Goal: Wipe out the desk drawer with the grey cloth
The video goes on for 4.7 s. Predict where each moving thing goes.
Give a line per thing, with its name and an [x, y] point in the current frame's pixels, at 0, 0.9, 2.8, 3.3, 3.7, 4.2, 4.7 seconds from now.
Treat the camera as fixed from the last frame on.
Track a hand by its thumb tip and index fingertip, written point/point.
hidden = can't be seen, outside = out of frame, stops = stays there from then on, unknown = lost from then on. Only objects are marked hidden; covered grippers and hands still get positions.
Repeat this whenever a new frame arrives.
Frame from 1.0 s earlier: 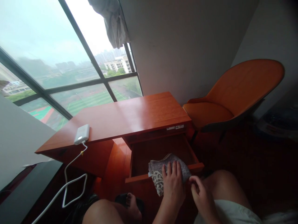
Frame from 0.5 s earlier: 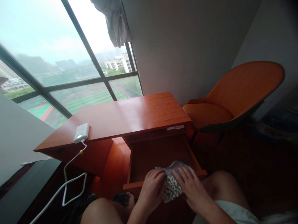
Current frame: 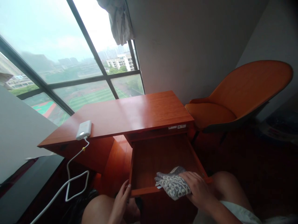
grey patterned cloth: [174, 184] [210, 156] hidden [195, 142] [201, 153] [210, 169] [207, 165]
red-brown wooden desk drawer: [164, 164] [166, 171] [167, 169] stops
left hand: [130, 184]/[130, 180] [129, 194]/[130, 187] stops
right hand: [185, 186]/[178, 174] [211, 158]/[209, 155] unknown

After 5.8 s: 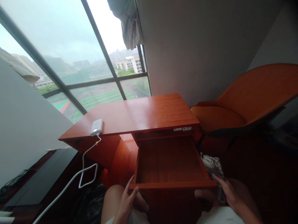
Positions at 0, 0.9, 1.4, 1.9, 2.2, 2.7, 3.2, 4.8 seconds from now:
grey patterned cloth: [213, 170] [196, 167] [142, 172] [172, 172] [198, 168] [173, 172] [153, 173] [210, 164]
red-brown wooden desk drawer: [170, 162] [168, 158] [171, 157] [168, 158] [168, 158] [168, 157] [169, 156] [169, 153]
left hand: [137, 185]/[135, 176] [139, 176]/[136, 170] [137, 178]/[136, 174] [139, 182]/[137, 171] [140, 182]/[136, 170] [139, 184]/[136, 170] [140, 182]/[139, 174] [136, 164]/[138, 161]
right hand: [214, 175]/[211, 174] [196, 177]/[186, 168] [130, 186]/[131, 171] [170, 185]/[162, 171] [198, 182]/[192, 166] [169, 183]/[163, 170] [148, 189]/[143, 175] [209, 164]/[209, 163]

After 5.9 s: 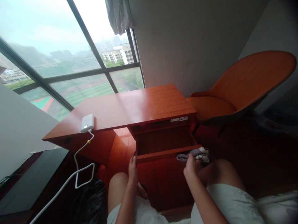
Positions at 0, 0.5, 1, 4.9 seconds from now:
grey patterned cloth: [194, 156] [181, 157] hidden [193, 155]
right hand: [188, 153]/[189, 153] [181, 152]/[182, 153] unknown

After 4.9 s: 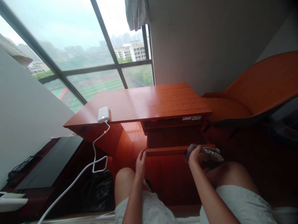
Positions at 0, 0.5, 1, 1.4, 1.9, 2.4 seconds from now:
grey patterned cloth: [205, 154] [211, 149] [158, 152] [154, 151] [154, 148] [149, 149]
left hand: [145, 152]/[145, 149] [144, 153]/[145, 149] [140, 154]/[143, 150] [138, 154]/[143, 151] [125, 160]/[127, 155] [126, 161]/[128, 157]
right hand: [201, 146]/[200, 146] [202, 146]/[207, 140] [146, 162]/[142, 152] [148, 166]/[141, 154] [137, 162]/[138, 161] [137, 166]/[136, 165]

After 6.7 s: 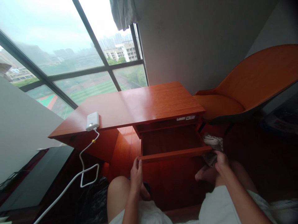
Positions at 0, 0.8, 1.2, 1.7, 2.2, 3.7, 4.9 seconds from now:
grey patterned cloth: hidden [178, 152] [147, 158] [176, 155] [198, 149] hidden [168, 133]
red-brown wooden desk drawer: [172, 142] [172, 144] [173, 145] [173, 144] [172, 144] [173, 150] [174, 153]
left hand: [140, 161]/[140, 157] [140, 161]/[140, 159] [138, 166]/[141, 164] [140, 164]/[140, 161] [140, 163]/[141, 161] [142, 168]/[142, 162] [142, 174]/[143, 163]

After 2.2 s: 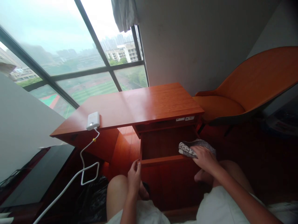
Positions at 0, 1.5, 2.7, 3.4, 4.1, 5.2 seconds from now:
grey patterned cloth: [197, 150] hidden [168, 133] [171, 162] [155, 157] [175, 130]
red-brown wooden desk drawer: [171, 144] [172, 150] [172, 153] [174, 153] [174, 153] [172, 152]
left hand: [139, 162]/[140, 161] [141, 168]/[141, 161] [141, 173]/[142, 162] stops

